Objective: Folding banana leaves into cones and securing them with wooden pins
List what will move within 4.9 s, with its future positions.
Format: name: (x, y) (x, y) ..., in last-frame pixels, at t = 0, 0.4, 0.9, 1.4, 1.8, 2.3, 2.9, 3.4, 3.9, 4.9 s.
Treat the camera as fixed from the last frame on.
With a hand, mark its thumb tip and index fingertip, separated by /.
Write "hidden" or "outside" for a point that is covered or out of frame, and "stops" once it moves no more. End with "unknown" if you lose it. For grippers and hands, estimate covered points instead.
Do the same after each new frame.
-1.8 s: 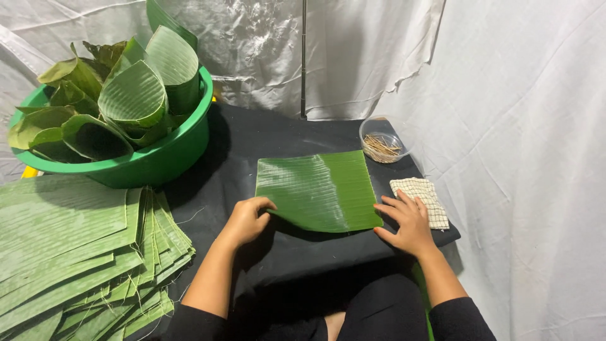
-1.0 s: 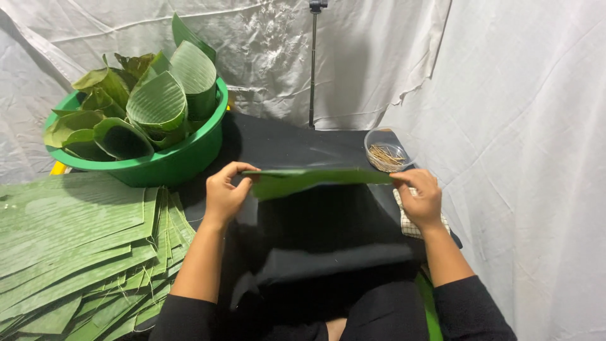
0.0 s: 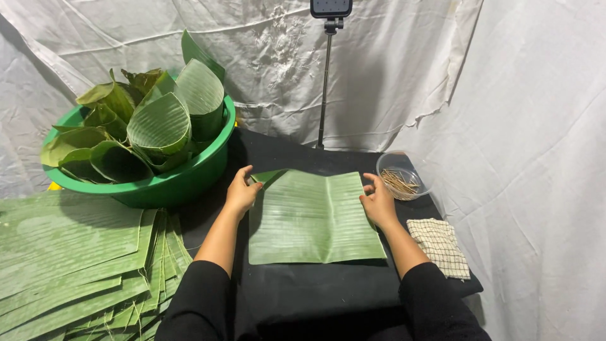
green banana leaf sheet: (314, 217) (315, 216) (310, 201) (305, 192) (303, 197) (310, 212) (310, 215) (312, 217) (315, 221) (314, 225)
left hand: (264, 186)/(252, 169) (276, 204)/(247, 183) (229, 183)/(248, 189) (273, 206)/(260, 184) (269, 211)/(267, 189) (280, 211)/(276, 210) (275, 214)/(273, 199) (274, 216)/(278, 195) (273, 220)/(286, 197) (285, 217)/(290, 201)
right hand: (362, 199)/(366, 176) (364, 199)/(358, 193) (366, 200)/(362, 189) (348, 209)/(344, 200) (346, 214)/(343, 207) (335, 220)/(331, 205) (334, 223)/(332, 205) (335, 222)/(333, 204) (336, 216)/(334, 202) (326, 205)/(326, 197)

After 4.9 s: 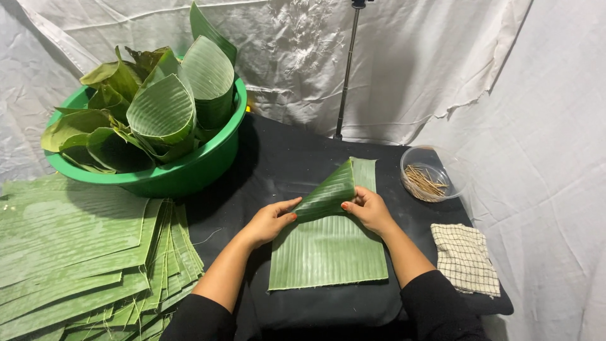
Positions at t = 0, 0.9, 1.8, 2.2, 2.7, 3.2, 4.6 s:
green banana leaf sheet: (329, 227) (328, 226) (334, 225) (330, 207) (325, 202) (335, 203) (337, 194)
left hand: (297, 218)/(303, 200) (283, 219)/(288, 200) (282, 257)/(298, 240) (285, 204)/(290, 207) (275, 195)/(276, 202) (299, 207)/(313, 184) (293, 204)/(307, 173)
right hand: (341, 205)/(342, 197) (344, 209)/(338, 204) (341, 209)/(336, 200) (339, 208)/(333, 202) (377, 195)/(353, 195) (349, 200)/(351, 200) (348, 203)/(351, 209)

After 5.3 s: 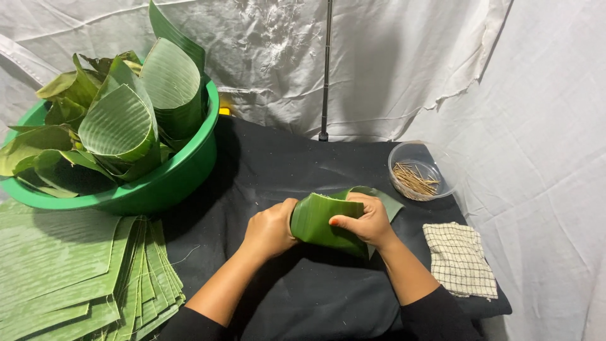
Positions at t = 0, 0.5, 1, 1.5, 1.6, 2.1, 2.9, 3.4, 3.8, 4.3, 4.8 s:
green banana leaf sheet: (328, 218) (326, 214) (335, 223) (325, 214) (326, 213) (333, 224) (334, 228) (335, 222) (333, 221) (329, 205) (330, 208)
left hand: (298, 229)/(295, 209) (297, 224)/(287, 210) (307, 237)/(317, 192) (289, 209)/(304, 185) (288, 205)/(305, 183) (315, 259)/(315, 197) (322, 264)/(316, 197) (314, 257)/(311, 214) (312, 260)/(308, 226) (308, 244)/(305, 217) (312, 245)/(307, 215)
right hand: (328, 222)/(345, 224) (331, 216)/(345, 218) (326, 227)/(336, 213) (327, 227)/(325, 205) (324, 230)/(321, 211) (332, 238)/(356, 244) (342, 232)/(356, 239) (342, 249)/(358, 244) (341, 251)/(356, 249) (339, 235)/(341, 192) (339, 215)/(342, 217)

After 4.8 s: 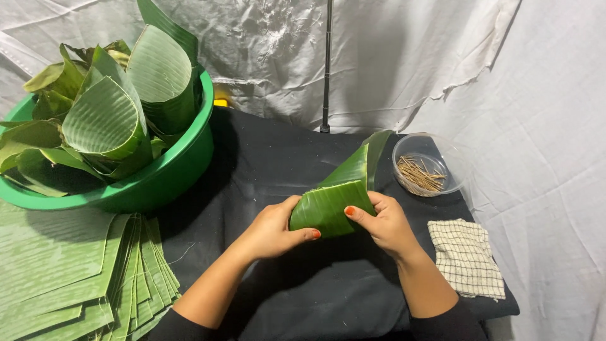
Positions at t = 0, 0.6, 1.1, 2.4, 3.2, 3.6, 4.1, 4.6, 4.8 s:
green banana leaf sheet: (333, 201) (337, 204) (337, 205) (341, 213) (333, 211) (329, 219) (323, 194) (302, 156) (293, 157)
left hand: (315, 239)/(310, 208) (328, 240)/(314, 211) (313, 214)/(316, 208) (323, 256)/(319, 198) (318, 256)/(318, 222) (313, 268)/(322, 249) (316, 245)/(319, 224) (332, 172)/(326, 174) (323, 173)/(321, 177)
right hand: (343, 209)/(346, 211) (340, 217)/(351, 224) (346, 222)/(355, 231) (349, 225)/(358, 230) (345, 232)/(347, 215) (342, 237)/(343, 220) (350, 219)/(358, 182) (356, 187)/(358, 184) (341, 201)/(344, 197)

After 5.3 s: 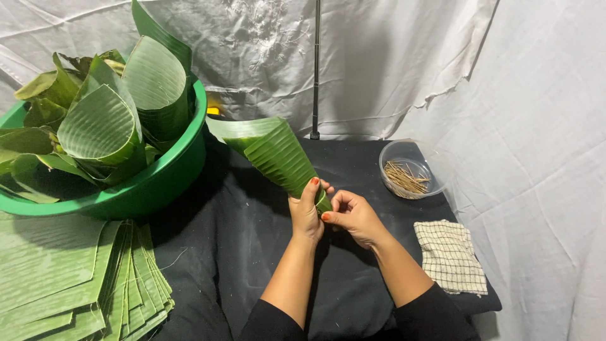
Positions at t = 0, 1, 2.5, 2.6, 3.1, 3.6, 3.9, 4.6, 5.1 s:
green banana leaf sheet: (279, 162) (262, 175) (299, 206) (301, 209) (299, 205) (296, 211) (302, 209) (309, 240) (311, 238)
left hand: (317, 176)/(316, 180) (275, 176)/(248, 178) (316, 235)/(316, 223) (312, 242)/(313, 229) (318, 212)/(320, 203) (314, 211)/(313, 204) (292, 195)/(287, 192) (353, 232)/(338, 210) (352, 234)/(335, 220)
right hand: (321, 215)/(333, 213) (322, 223)/(338, 222) (365, 205)/(356, 199) (366, 206)/(358, 200) (366, 202)/(354, 194) (360, 197)/(351, 193) (359, 195)/(351, 197) (347, 198)/(348, 200) (354, 198)/(349, 201)

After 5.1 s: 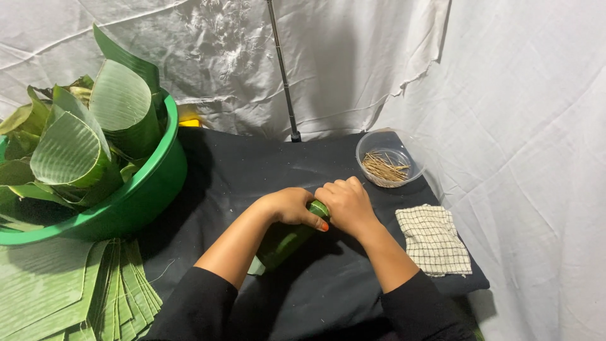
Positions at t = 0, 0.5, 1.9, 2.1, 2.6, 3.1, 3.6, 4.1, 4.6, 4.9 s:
green banana leaf sheet: (287, 239) (308, 228) (357, 225) (361, 226) (368, 231) stops
left hand: (325, 230)/(311, 218) (319, 190)/(322, 190) (349, 175)/(356, 176) (347, 181)/(358, 181) (353, 184)/(364, 188) stops
right hand: (324, 195)/(320, 199) (328, 182)/(316, 167) (406, 176)/(388, 138) (466, 180)/(461, 154) (410, 145)/(401, 136) (386, 176)/(382, 163) (397, 159)/(389, 151) (376, 163)/(374, 164) (371, 171)/(375, 173) (378, 170)/(377, 168)

